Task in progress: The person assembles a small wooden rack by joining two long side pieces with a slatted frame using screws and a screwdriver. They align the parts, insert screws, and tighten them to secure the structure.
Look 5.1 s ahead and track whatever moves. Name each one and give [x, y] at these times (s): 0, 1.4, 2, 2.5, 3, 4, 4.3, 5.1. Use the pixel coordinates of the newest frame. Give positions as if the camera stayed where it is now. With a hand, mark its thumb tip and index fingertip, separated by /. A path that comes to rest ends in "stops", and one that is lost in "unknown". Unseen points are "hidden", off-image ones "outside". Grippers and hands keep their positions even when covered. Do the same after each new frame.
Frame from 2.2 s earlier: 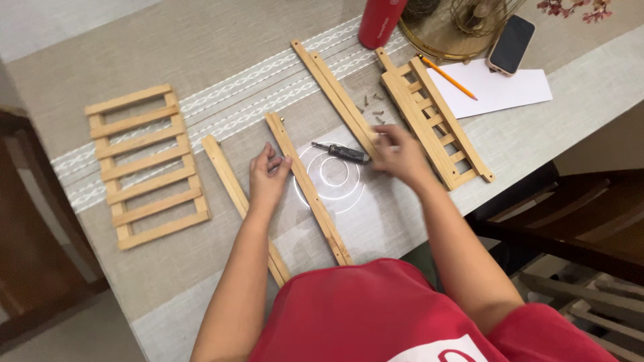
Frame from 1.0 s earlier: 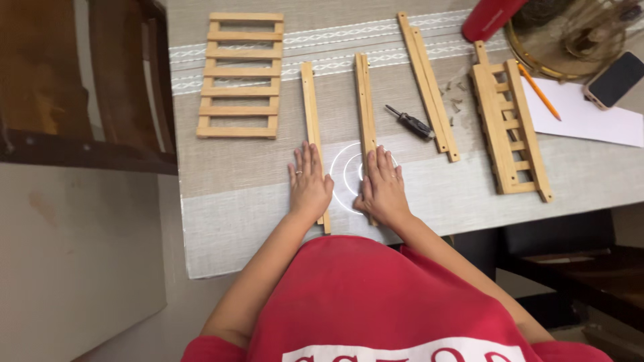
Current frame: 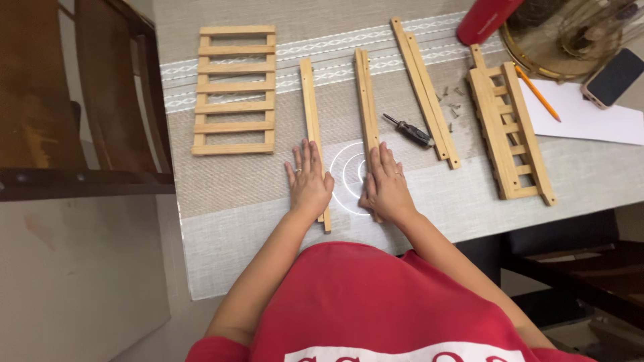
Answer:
slatted wooden shelf frame: [235, 89] [226, 112] [248, 96] [234, 120] [241, 121] [241, 113] stops
pair of long wooden side rails: [369, 133] [377, 127] [380, 126] [380, 126] [380, 126] [370, 120] stops
left hand: [329, 175]/[310, 143] [269, 144]/[251, 140] [222, 151]/[229, 146] [269, 147]/[255, 152] [287, 141]/[273, 145] [378, 61]/[365, 47] stops
right hand: [369, 179]/[376, 148] [378, 172]/[385, 141] [400, 148]/[398, 129] [403, 99]/[397, 91] [389, 64]/[385, 52] [382, 50]/[389, 41] [384, 48]/[389, 39] [387, 45]/[387, 41]

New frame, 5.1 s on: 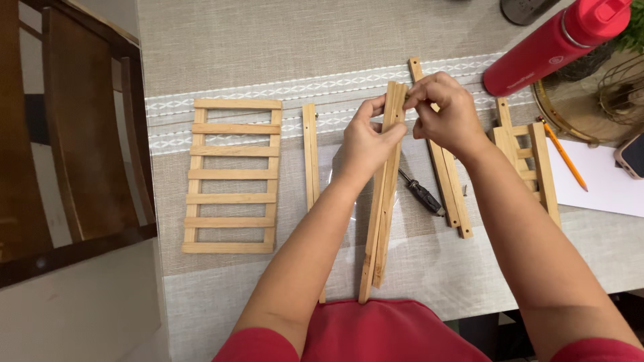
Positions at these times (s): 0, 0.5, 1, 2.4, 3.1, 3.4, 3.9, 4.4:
pair of long wooden side rails: [383, 189] [376, 188] [367, 202] [387, 207] stops
small metal screw: [406, 100] [419, 154] [429, 161] [418, 117] stops
left hand: [401, 127]/[386, 99] [391, 128]/[376, 105] [379, 134]/[364, 113] [407, 132]/[393, 113] [404, 131]/[393, 114] stops
right hand: [409, 104]/[410, 101] [437, 112]/[435, 102] [435, 171]/[431, 163] [419, 123]/[423, 116] [420, 108]/[419, 122] [436, 108]/[424, 118] [435, 120]/[425, 131] [423, 123]/[426, 118]

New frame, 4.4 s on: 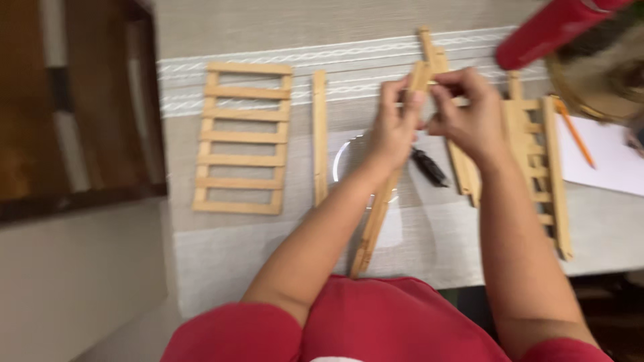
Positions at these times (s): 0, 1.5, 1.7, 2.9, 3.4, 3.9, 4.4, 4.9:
slatted wooden shelf frame: [243, 138] [243, 138] [243, 138] [215, 146] [246, 143] [332, 193] [339, 175] [371, 175]
pair of long wooden side rails: [392, 169] [359, 159] [358, 165] [348, 251] stops
left hand: [417, 95]/[409, 82] [377, 77]/[367, 67] [375, 86]/[367, 66] [187, 198]/[180, 185] [214, 225]/[221, 206] [218, 255]/[210, 247] [249, 277]/[247, 241] [303, 261]/[326, 216]
right hand: [433, 90]/[437, 86] [364, 155]/[383, 112] [368, 157]/[383, 115] [303, 198]/[290, 181] [309, 226]/[299, 199] [357, 230]/[364, 154] [394, 188]/[386, 150] [411, 154]/[382, 145]

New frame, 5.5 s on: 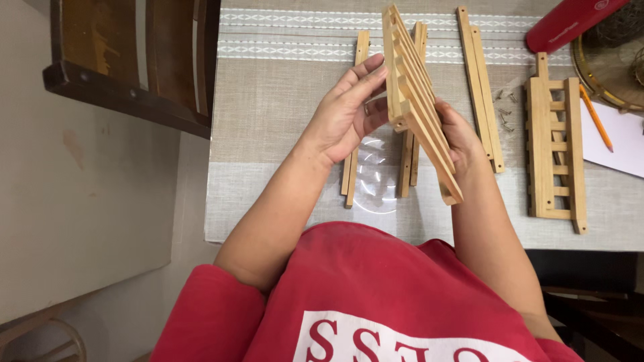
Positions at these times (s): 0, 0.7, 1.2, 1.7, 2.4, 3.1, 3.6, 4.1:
slatted wooden shelf frame: [419, 106] [403, 99] [390, 107] [436, 90] [462, 98] [452, 103] [440, 99] [378, 156]
pair of long wooden side rails: [355, 119] [355, 119] [355, 119] [355, 119] [346, 119] [347, 122] [334, 113] [308, 107]
left hand: [377, 72]/[385, 58] [317, 78]/[345, 73] [326, 88]/[323, 64] [342, 118]/[334, 108] [345, 161]/[336, 141] [345, 159]/[336, 144] [328, 143]/[324, 130] [304, 138]/[300, 130]
right hand: [437, 97]/[415, 94] [459, 115]/[441, 112] [439, 163]/[454, 121] [466, 133]/[476, 114] [494, 127]/[494, 117] [485, 133]/[485, 121] [477, 143]/[484, 130] [434, 189]/[430, 165]

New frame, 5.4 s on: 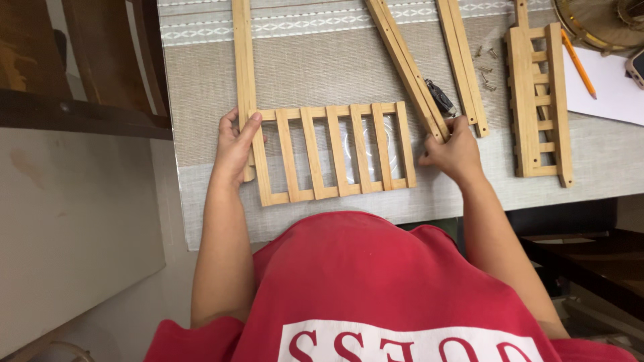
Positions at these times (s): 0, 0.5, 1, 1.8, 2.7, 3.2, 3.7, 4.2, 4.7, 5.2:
slatted wooden shelf frame: [334, 153] [334, 153] [334, 153] [334, 153] [334, 153] [334, 153] [334, 153] [345, 173] [321, 116] [331, 102]
pair of long wooden side rails: [245, 78] [244, 76] [247, 77] [255, 77] [232, 80] [235, 83] [251, 85] [239, 95] [220, 87] [227, 80]
pair of long wooden side rails: [406, 64] [407, 74] [414, 69] [414, 67] [418, 60] [409, 64] [415, 73] stops
left hand: [258, 114]/[243, 109] [257, 114]/[242, 108] [258, 114]/[243, 109] [267, 118]/[247, 108] [246, 119]/[245, 110] [257, 120]/[243, 109] [264, 130]/[246, 117] [253, 130]/[243, 114] [251, 127]/[239, 107] [260, 131]/[242, 103]
right hand: [428, 139]/[443, 126] [440, 127]/[428, 117] [418, 135]/[432, 103] [412, 110]/[418, 99] [422, 110]/[426, 100] [408, 116]/[420, 103] [426, 139]/[432, 122] [402, 206]/[396, 191] [417, 95]/[412, 92] [423, 66]/[423, 64]

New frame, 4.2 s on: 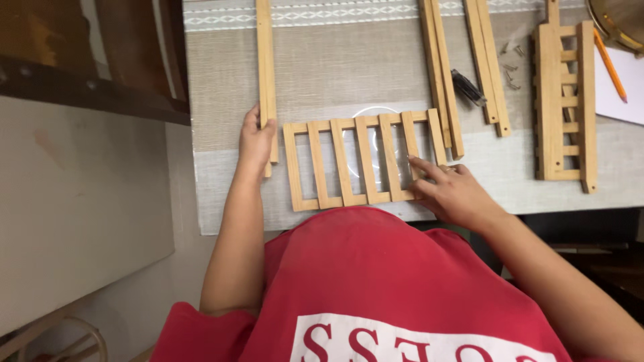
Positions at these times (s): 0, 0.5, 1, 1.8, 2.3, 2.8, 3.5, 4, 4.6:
slatted wooden shelf frame: [366, 160] [346, 101] [355, 89] [369, 84] [368, 85] [368, 85] [379, 88] [359, 65] [321, 74]
pair of long wooden side rails: [267, 76] [244, 68] [255, 58] [303, 34] stops
pair of long wooden side rails: [441, 72] [441, 72] [441, 72] [441, 72] [452, 55] [450, 57] [451, 44] [455, 37] [415, 42]
left hand: [273, 118]/[264, 102] [272, 114]/[261, 94] [281, 119]/[264, 91] [289, 110]/[282, 101] [291, 109]/[284, 103] [291, 108]/[282, 102] [292, 112]/[291, 117] [274, 99]/[278, 101] [248, 107]/[230, 92]
right hand: [419, 201]/[413, 185] [442, 86]/[438, 84] [450, 57]/[451, 56] [469, 129]/[477, 105] [456, 121]/[460, 111] [458, 121]/[464, 112] [452, 127]/[467, 102] [438, 116]/[453, 95] [406, 109]/[420, 98]

